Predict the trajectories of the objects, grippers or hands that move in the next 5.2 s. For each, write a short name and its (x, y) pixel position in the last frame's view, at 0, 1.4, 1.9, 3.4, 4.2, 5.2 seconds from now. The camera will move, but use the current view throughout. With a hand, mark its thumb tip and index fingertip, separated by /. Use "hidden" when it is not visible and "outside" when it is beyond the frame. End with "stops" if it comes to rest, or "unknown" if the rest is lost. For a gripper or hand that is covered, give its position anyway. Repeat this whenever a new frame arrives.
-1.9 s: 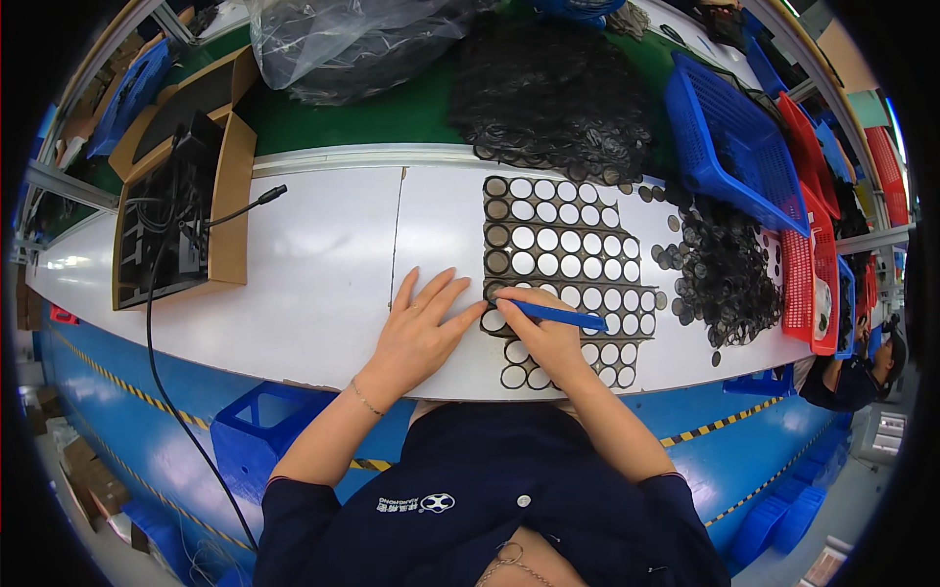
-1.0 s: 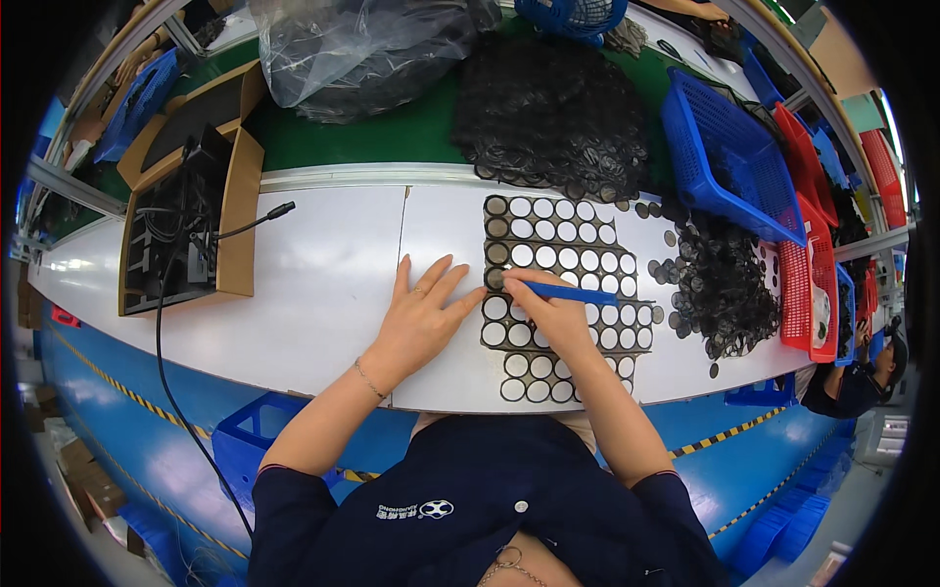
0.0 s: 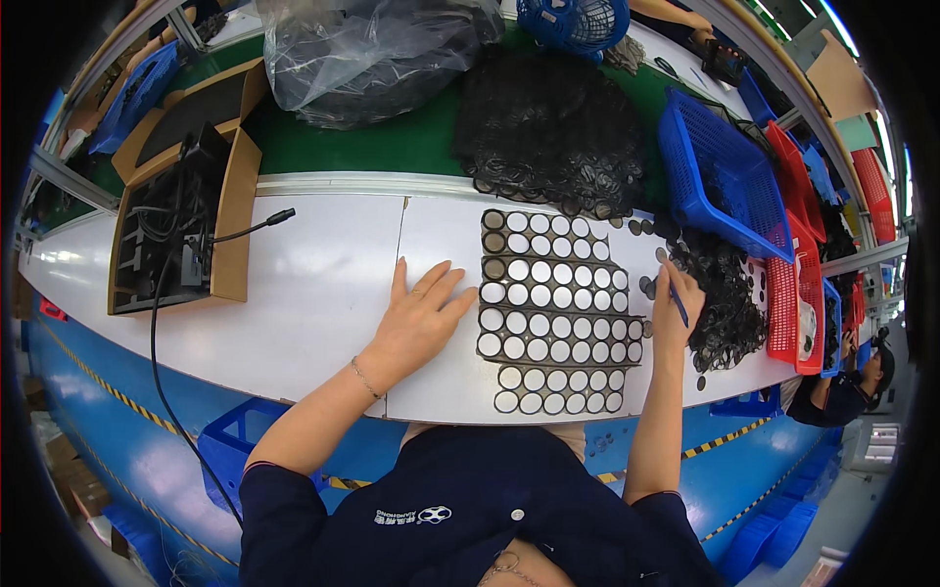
blue utility knife: (677, 301) (558, 249) (543, 243) (551, 235) (552, 238) (560, 245)
left hand: (450, 311)/(470, 295) (450, 270)/(474, 251) (451, 270)/(474, 250) (457, 268)/(473, 243) (462, 269)/(479, 240) (462, 264)/(480, 234)
right hand: (657, 266)/(658, 257) (509, 242)/(504, 237) (494, 243)/(491, 240) (497, 228)/(494, 227) (498, 230)/(495, 230) (504, 228)/(501, 220)

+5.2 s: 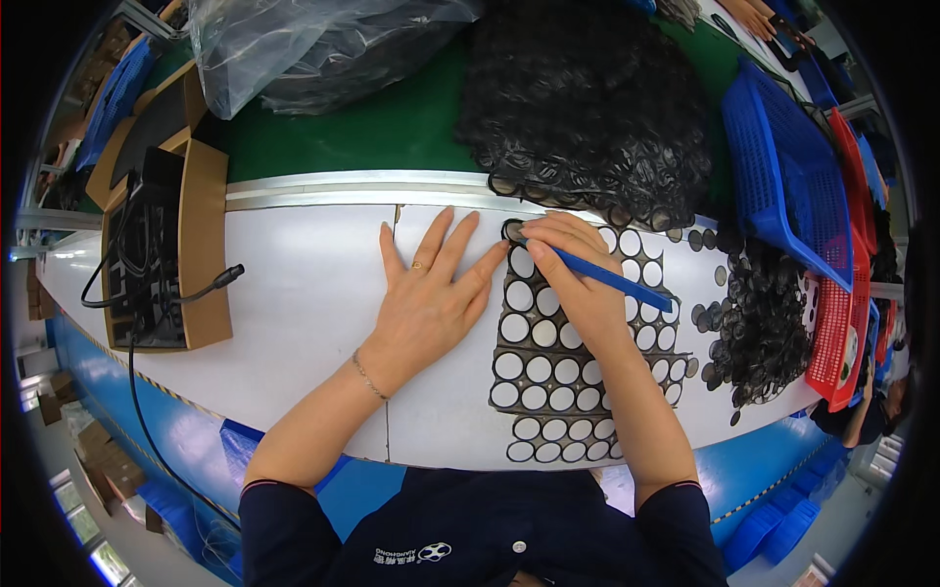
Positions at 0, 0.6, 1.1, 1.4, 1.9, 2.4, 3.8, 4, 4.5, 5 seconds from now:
blue utility knife: (605, 276) (738, 283) (614, 337) (558, 349) (542, 354) (541, 352) (561, 352) (625, 360) (701, 452) (654, 487)
left hand: (478, 283)/(501, 247) (478, 280)/(501, 244) (472, 295)/(504, 279) (472, 297)/(503, 279) (473, 299)/(503, 277) (473, 299)/(504, 275) (468, 294)/(502, 269) (465, 291)/(492, 256) (495, 323)/(526, 301) (588, 456)/(617, 443)
right hand: (533, 248)/(529, 235) (696, 204)/(688, 186) (563, 304)/(563, 285) (527, 314)/(526, 290) (520, 312)/(519, 288) (524, 312)/(521, 287) (534, 312)/(536, 284) (598, 324)/(603, 290) (683, 419)/(684, 403) (631, 457)/(636, 448)

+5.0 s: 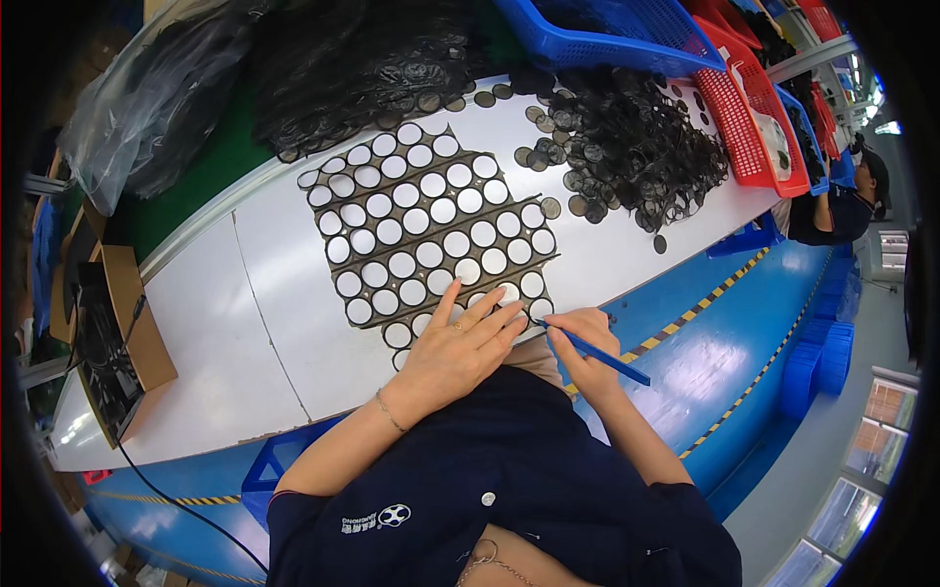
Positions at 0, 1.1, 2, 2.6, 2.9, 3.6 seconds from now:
blue utility knife: (598, 354) (571, 381) (602, 334) (588, 333) (590, 332) (608, 281)
left hand: (504, 351)/(522, 323) (507, 368)/(525, 347) (512, 372)/(529, 354) (510, 362)/(528, 321) (509, 360)/(527, 321) (519, 334)/(529, 295)
right hand: (552, 332)/(550, 320) (541, 339)/(536, 319) (554, 311)/(549, 295) (542, 311)/(539, 294) (541, 311)/(538, 294) (560, 259)/(554, 246)

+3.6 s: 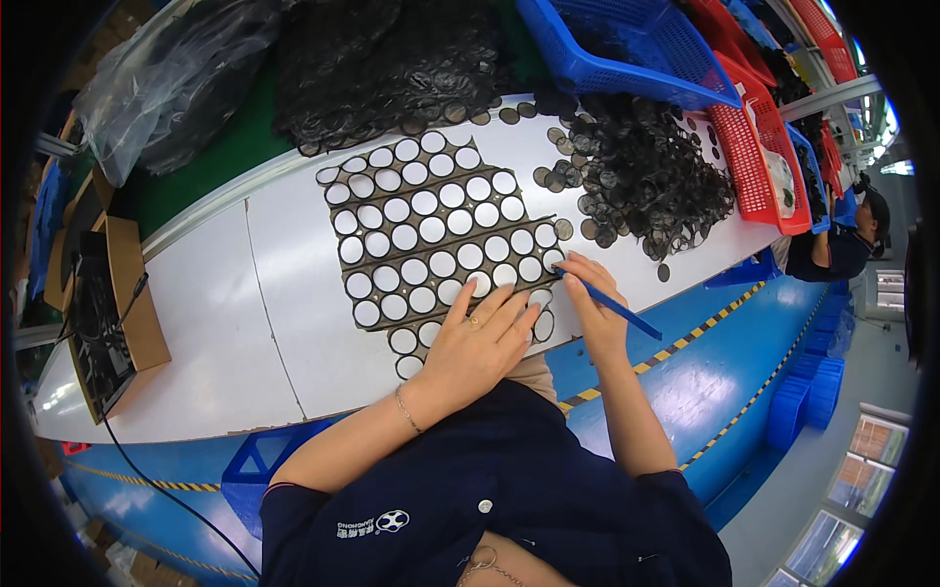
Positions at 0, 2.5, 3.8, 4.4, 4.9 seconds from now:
blue utility knife: (611, 304) (561, 304) (600, 276) (550, 300) (572, 237)
right hand: (567, 279)/(562, 266) (540, 259)/(536, 240) (550, 251)/(544, 238) (526, 261)/(521, 242) (522, 221)/(515, 211)

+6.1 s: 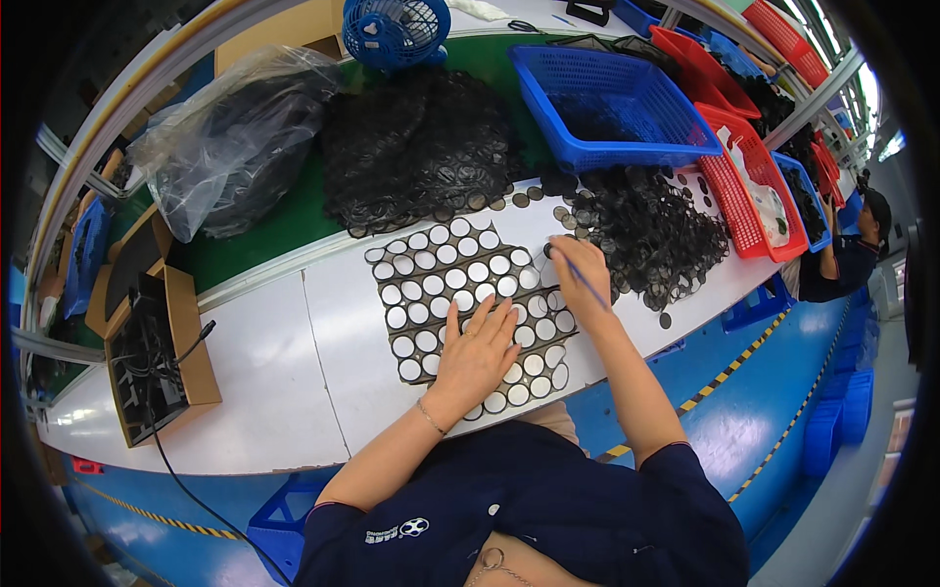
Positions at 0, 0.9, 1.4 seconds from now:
blue utility knife: (583, 280) (571, 281) (537, 309)
right hand: (545, 263)/(544, 248) (528, 271)/(523, 264) (521, 271)/(521, 256)

